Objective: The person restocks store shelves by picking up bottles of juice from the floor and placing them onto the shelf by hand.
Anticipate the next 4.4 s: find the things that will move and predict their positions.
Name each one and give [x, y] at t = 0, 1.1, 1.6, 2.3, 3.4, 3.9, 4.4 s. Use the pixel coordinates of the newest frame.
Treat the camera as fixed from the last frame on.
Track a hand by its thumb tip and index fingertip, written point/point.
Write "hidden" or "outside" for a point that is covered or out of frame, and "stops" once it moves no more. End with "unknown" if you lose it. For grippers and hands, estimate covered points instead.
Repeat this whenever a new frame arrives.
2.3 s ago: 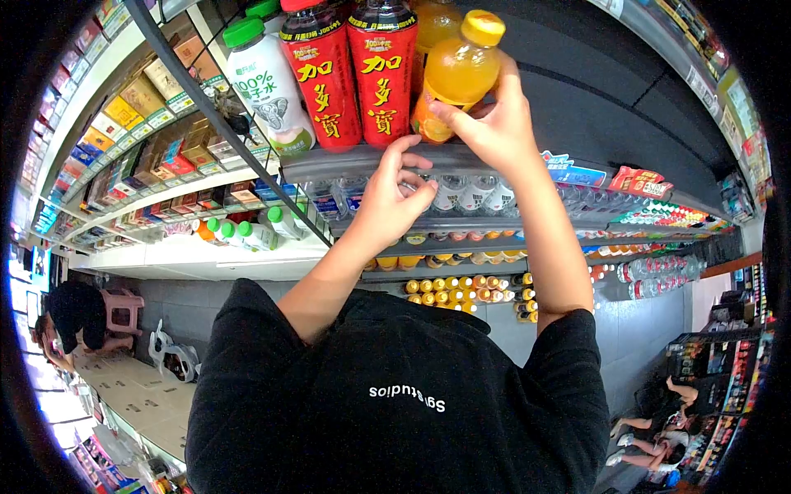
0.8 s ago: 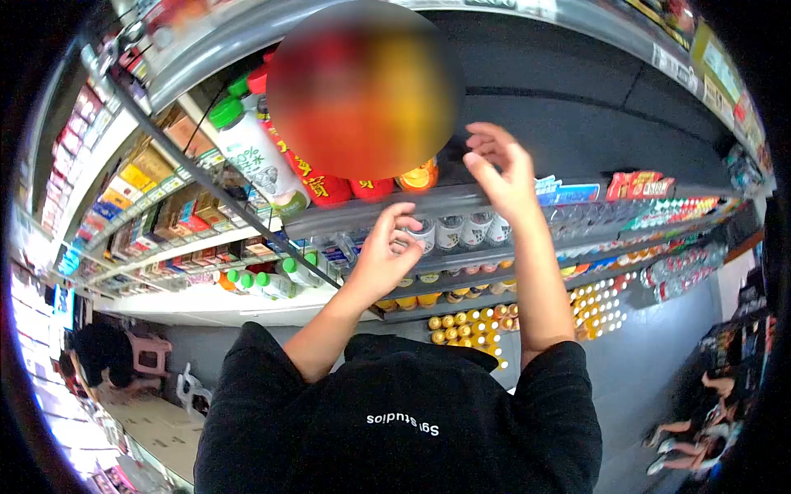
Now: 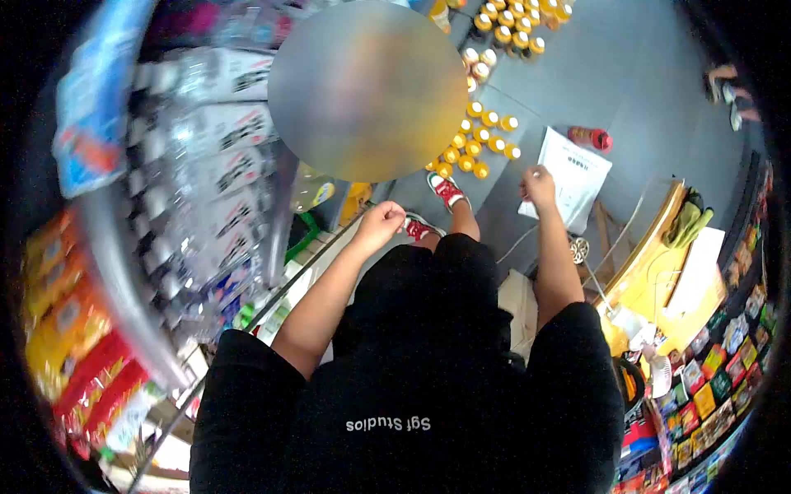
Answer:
orange juice bottle with yellow cap: hidden [478, 219] [379, 414] [26, 259] [31, 197] [43, 185] [37, 196]
left hand: [402, 215]/[403, 216] [455, 243]/[453, 210] [357, 451]/[422, 412] [443, 462]/[226, 156] [142, 365]/[100, 346] [147, 364]/[109, 344] [152, 360]/[112, 341]
right hand: [521, 169]/[523, 170] [502, 199]/[509, 204] [361, 447]/[384, 346] unknown

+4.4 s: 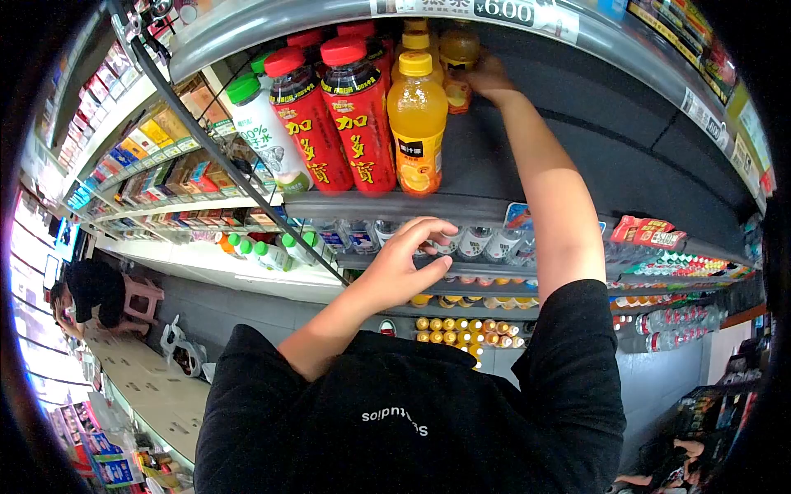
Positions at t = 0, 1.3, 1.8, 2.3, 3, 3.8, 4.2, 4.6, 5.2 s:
orange juice bottle with yellow cap: hidden [448, 361] [441, 363] [485, 389] [536, 329] [484, 92] [480, 96] [522, 183] [494, 95]
left hand: [444, 261]/[453, 231] [419, 361]/[419, 359] [405, 355]/[410, 352] [453, 396]/[466, 383] [491, 363]/[538, 369] [426, 262]/[437, 246] [406, 270]/[416, 254] [443, 278]/[450, 249] [437, 275]/[445, 252]
right hand: [449, 76]/[456, 49] [432, 375]/[441, 371] [433, 365]/[440, 363] [516, 388]/[510, 384] [541, 354]/[573, 290] [473, 98]/[492, 53] [471, 106]/[484, 65] [510, 229]/[543, 124] [486, 102]/[504, 62]

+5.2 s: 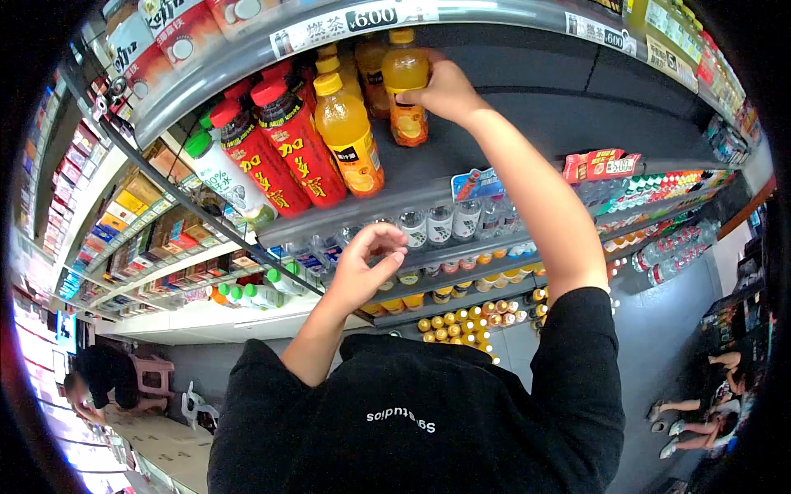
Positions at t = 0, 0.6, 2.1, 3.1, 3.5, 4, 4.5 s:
orange juice bottle with yellow cap: [407, 89] [381, 86] [385, 98] stops
orange juice bottle with yellow cap: hidden hidden hidden [464, 349] [491, 339] [526, 313] [460, 274]
left hand: [400, 258]/[401, 235] [382, 251]/[381, 232] [449, 306]/[449, 304] [429, 350]/[428, 349] [460, 351]/[471, 334] [515, 350]/[522, 302] [438, 294]/[499, 279]
right hand: [402, 97]/[409, 57] [376, 97]/[381, 63] [549, 246]/[541, 238] [457, 353]/[463, 351] [481, 346]/[489, 343] [529, 314]/[538, 297] [483, 289]/[488, 223]

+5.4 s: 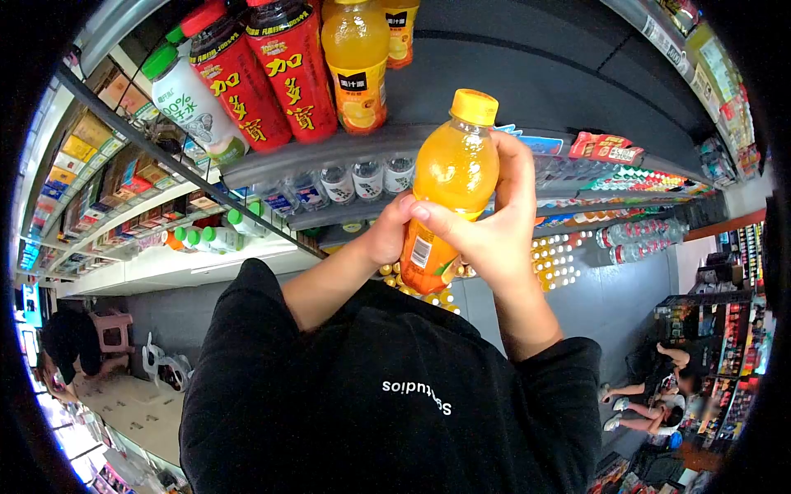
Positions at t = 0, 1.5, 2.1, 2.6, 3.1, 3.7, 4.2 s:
orange juice bottle with yellow cap: [450, 191] [410, 25] [410, 29] [403, 32] [407, 32] [414, 37] [408, 29]
left hand: [410, 189]/[460, 185] [362, 161]/[336, 103] [370, 166]/[351, 112] [418, 196]/[426, 168] unknown
right hand: [420, 206]/[480, 134] [395, 37]/[401, 11] [400, 40]/[423, 3] [424, 79]/[447, 44] [389, 74]/[420, 45] [395, 75]/[428, 38] [395, 75]/[421, 36]

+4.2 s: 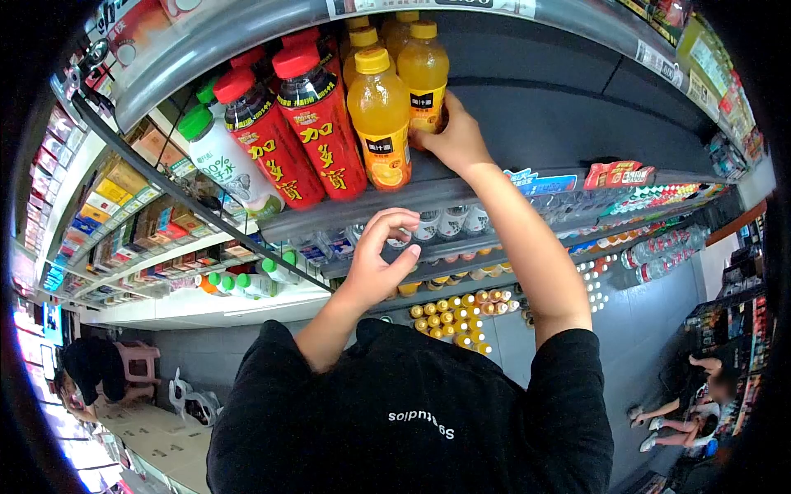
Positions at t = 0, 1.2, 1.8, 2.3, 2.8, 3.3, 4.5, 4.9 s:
orange juice bottle with yellow cap: [423, 84] [420, 84] [421, 105] stops
orange juice bottle with yellow cap: hidden hidden hidden hidden [438, 331] [428, 334] [552, 325] [538, 296]
right hand: [416, 131]/[436, 90] [413, 133]/[430, 92] [514, 190]/[509, 159] [500, 323]/[497, 322] [437, 350]/[442, 349] [414, 334]/[421, 334] [587, 305]/[580, 292] [585, 224]/[566, 220]

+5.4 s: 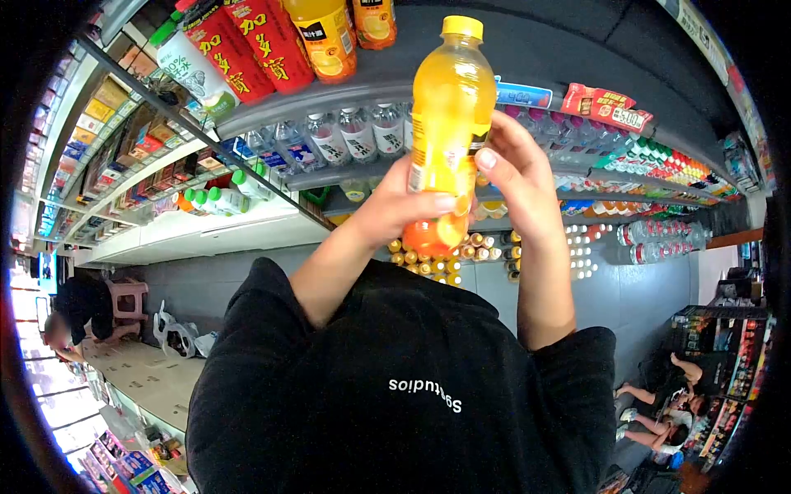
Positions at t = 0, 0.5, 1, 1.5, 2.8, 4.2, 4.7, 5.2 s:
orange juice bottle with yellow cap: [447, 138] [481, 110] [462, 47] [400, 2] [397, 17] [384, 11] stops
left hand: [449, 200]/[470, 165] [468, 181]/[439, 120] [435, 117]/[403, 58] [336, 85]/[305, 45] [324, 92]/[293, 52] [317, 100]/[291, 61] [321, 104]/[296, 66] [319, 108]/[294, 69]
right hand: [473, 152]/[471, 112] [468, 129]/[481, 98] [430, 73]/[457, 30] [373, 22]/outside outside outside [375, 2]/outside [373, 3]/outside

